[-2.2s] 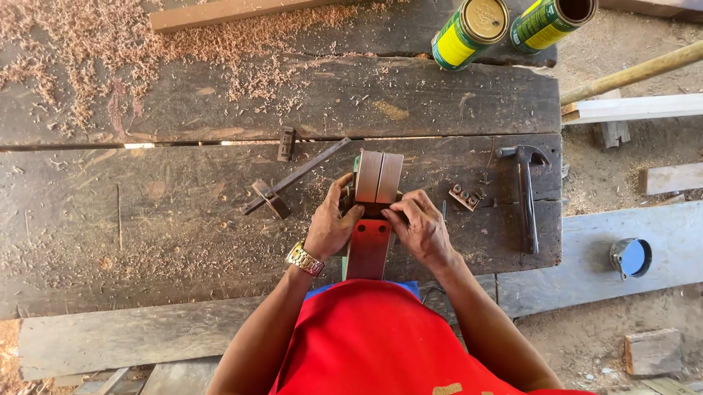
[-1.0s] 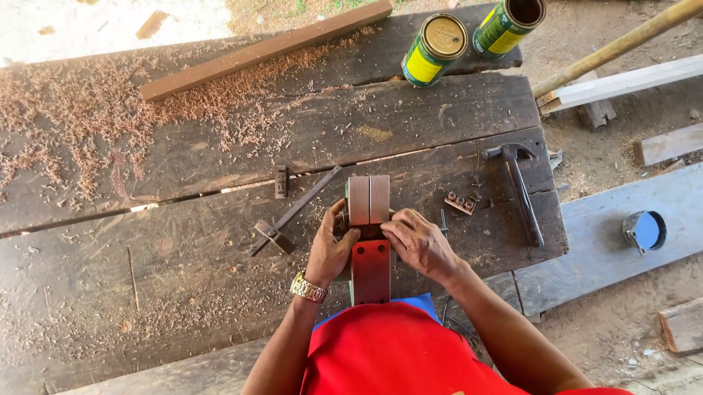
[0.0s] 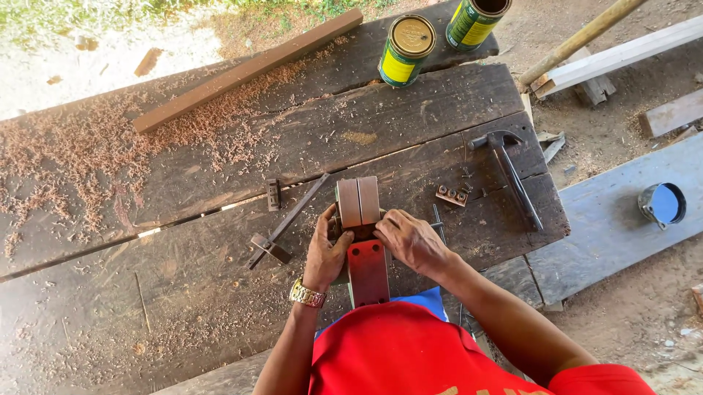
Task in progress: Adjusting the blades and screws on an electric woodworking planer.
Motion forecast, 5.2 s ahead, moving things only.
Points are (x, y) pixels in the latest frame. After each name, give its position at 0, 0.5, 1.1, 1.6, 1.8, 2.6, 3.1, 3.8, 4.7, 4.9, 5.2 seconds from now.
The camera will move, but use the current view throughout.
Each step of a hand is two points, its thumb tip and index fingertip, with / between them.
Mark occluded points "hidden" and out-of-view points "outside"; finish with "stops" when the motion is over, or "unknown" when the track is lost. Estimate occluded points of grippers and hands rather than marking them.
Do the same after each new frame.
right hand: (379, 237)/(378, 227) (381, 234)/(377, 225) (376, 235)/(375, 225) (377, 234)/(375, 224) (376, 232)/(377, 224) (374, 229)/(375, 223) (374, 231)/(373, 222) (423, 197)/(422, 195) (391, 224)/(388, 209) (391, 226)/(386, 217) (388, 223)/(384, 218)

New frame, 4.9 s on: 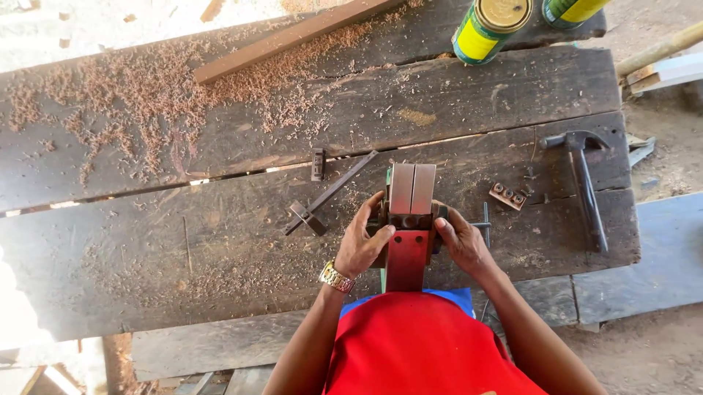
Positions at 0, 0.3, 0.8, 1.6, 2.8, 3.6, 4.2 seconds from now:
electric planer with green body and metal sole: (410, 223) (406, 218) (398, 222) (401, 222) (401, 217) (382, 216) (382, 216)
small dark blade screw: hidden hidden (528, 183) (417, 214) (386, 218) hidden hidden
left hand: (388, 227)/(378, 191) (380, 225)/(372, 190) (376, 226)/(369, 194) (382, 224)/(372, 192) (380, 221)/(374, 189) (362, 217)/(355, 186) (365, 214)/(360, 188)
right hand: (438, 219)/(433, 207) (435, 215)/(431, 207) (531, 181)/(537, 179) (430, 211)/(431, 204) (389, 222)/(391, 214) (381, 223)/(382, 213) (382, 222)/(389, 216)

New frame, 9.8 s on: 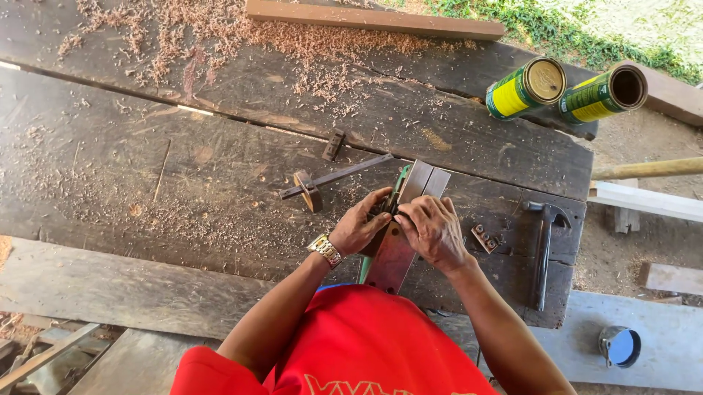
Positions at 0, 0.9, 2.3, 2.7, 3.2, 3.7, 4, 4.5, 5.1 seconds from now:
electric planer with green body and metal sole: (405, 223) (409, 221) (414, 222) (413, 221) (416, 222) (417, 223) (417, 222) stops
left hand: (388, 217)/(389, 188) (393, 214)/(394, 187) (398, 215)/(398, 187) (398, 215)/(398, 187) (398, 215)/(398, 186) (400, 214)/(399, 186) (402, 216)/(401, 188) (400, 216)/(402, 187) (404, 212)/(399, 184)
right hand: (399, 216)/(406, 210) (404, 217)/(407, 209) (412, 221)/(411, 210) (411, 219)/(413, 209) (413, 219)/(414, 211) (415, 217)/(419, 211) (414, 218)/(417, 211) (410, 210)/(418, 208) (519, 227)/(525, 226)

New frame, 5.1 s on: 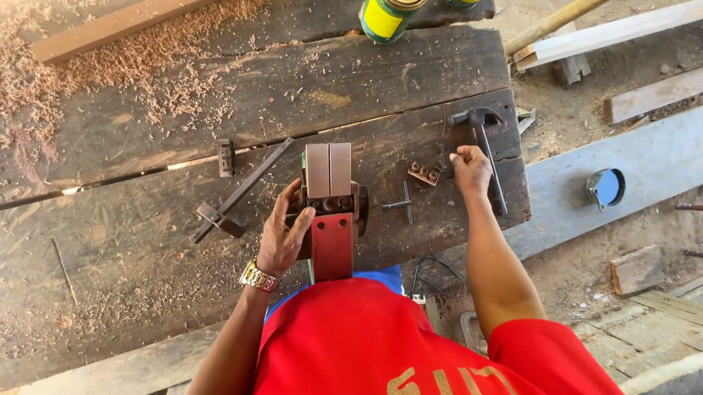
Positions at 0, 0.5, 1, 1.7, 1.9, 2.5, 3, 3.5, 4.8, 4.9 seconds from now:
small dark blade screw: (451, 156) (420, 152) (337, 208) (335, 208) (334, 211) (337, 210) (336, 210) stops
right hand: (454, 155)/(460, 152) (426, 157)/(428, 150) (343, 211)/(343, 204) (340, 210)/(342, 203) (339, 214)/(339, 207) (341, 212)/(344, 204) (340, 214)/(339, 205) (331, 211)/(351, 210) (330, 215)/(343, 205) (332, 215)/(340, 204)

